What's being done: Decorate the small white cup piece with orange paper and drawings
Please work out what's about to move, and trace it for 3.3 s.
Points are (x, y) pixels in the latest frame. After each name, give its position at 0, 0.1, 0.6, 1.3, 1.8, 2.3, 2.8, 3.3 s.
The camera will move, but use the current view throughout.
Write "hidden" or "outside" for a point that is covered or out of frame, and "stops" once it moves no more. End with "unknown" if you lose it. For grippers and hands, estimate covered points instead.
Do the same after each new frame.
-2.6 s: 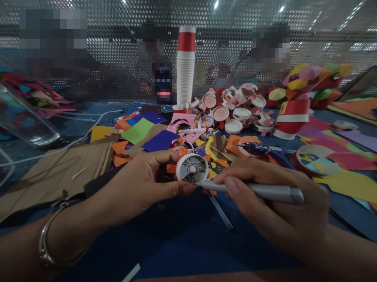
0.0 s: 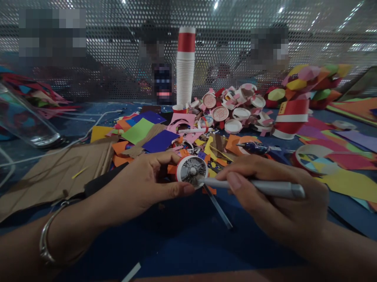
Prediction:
small white cup piece with drawings: (191, 172) (192, 173) (193, 176) (191, 171) (189, 172) (189, 173) (193, 178) (194, 179)

